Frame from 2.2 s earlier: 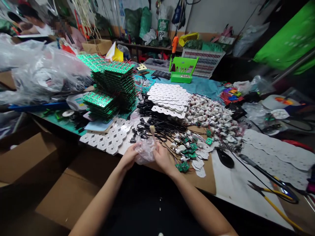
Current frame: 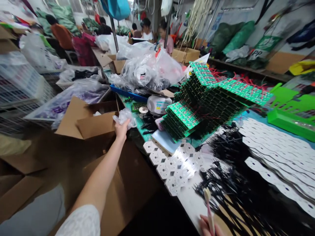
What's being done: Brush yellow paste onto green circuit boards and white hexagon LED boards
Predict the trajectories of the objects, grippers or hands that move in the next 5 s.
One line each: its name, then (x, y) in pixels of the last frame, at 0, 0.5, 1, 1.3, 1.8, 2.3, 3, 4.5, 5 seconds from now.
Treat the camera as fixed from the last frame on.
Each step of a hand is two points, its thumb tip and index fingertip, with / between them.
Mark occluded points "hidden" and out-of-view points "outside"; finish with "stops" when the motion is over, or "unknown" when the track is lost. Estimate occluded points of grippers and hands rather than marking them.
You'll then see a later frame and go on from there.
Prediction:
stack of white hexagon LED board panels: (282, 161) (282, 161) (282, 161) (282, 161) (282, 161) (282, 161) (282, 161) (272, 154) (293, 156)

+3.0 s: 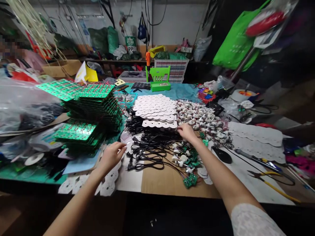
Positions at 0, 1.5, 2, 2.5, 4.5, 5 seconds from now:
stack of white hexagon LED board panels: (156, 110) (156, 112) (157, 108) (173, 106) (167, 178) (176, 173)
left hand: (127, 148)/(127, 147) (142, 103)/(136, 103) (147, 105)/(142, 100) (156, 101)/(151, 99) (153, 180)/(148, 171) (126, 130)/(119, 127)

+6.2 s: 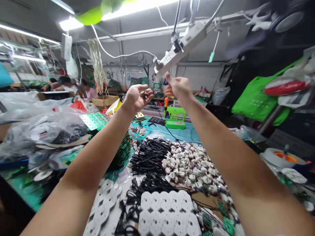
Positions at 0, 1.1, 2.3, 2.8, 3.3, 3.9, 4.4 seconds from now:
white power strip: (181, 49) (182, 38) (177, 37) (179, 41) stops
thin black power cord: (162, 125) (169, 98) (164, 93) (170, 97) (171, 101) stops
left hand: (146, 88)/(149, 85) (163, 54)/(160, 57) (161, 59)/(158, 58) (165, 58)/(160, 61) (151, 89)/(149, 89) (213, 117)/(206, 122) (188, 82)/(186, 96)
right hand: (169, 73)/(165, 85) (170, 52)/(167, 62) (170, 48)/(167, 57) (174, 51)/(170, 60) unknown

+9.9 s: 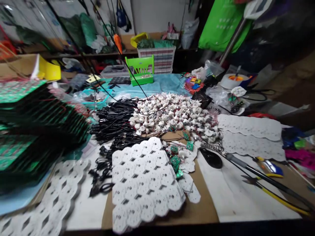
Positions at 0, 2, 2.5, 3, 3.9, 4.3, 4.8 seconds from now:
stack of white hexagon LED board panels: (144, 182) (144, 182) (144, 182) (144, 182) (143, 185) (157, 203) outside
soldering iron with black cord: (253, 170) (247, 169) (251, 175) (249, 173) stops

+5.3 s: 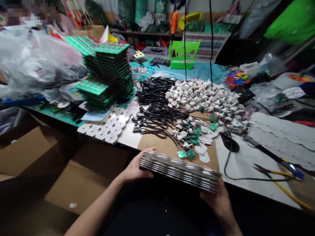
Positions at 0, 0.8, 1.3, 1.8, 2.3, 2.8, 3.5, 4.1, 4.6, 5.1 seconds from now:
stack of white hexagon LED board panels: (179, 172) (177, 172) (173, 166) (172, 165) (172, 165) (171, 172) (172, 173) (173, 167) (174, 184) (171, 166)
narrow bundle of white hexagon LED strips: hidden hidden hidden hidden hidden hidden hidden hidden (175, 159) (118, 112)
left hand: (153, 177)/(154, 149) (157, 167)/(152, 156) (164, 154)/(170, 144) (164, 152)/(172, 140) (161, 153)/(163, 151) (159, 166)/(159, 160) (159, 166)/(159, 162) (160, 157)/(161, 155) (159, 166)/(159, 159) (122, 116)/(119, 118)
right hand: (202, 188)/(206, 167) (206, 178)/(209, 163) (186, 160)/(184, 145) (183, 160)/(184, 147) (187, 161)/(186, 155) (187, 172)/(188, 165) (188, 173)/(188, 168) (190, 164)/(187, 160) (186, 170)/(186, 158) (185, 166)/(180, 150)

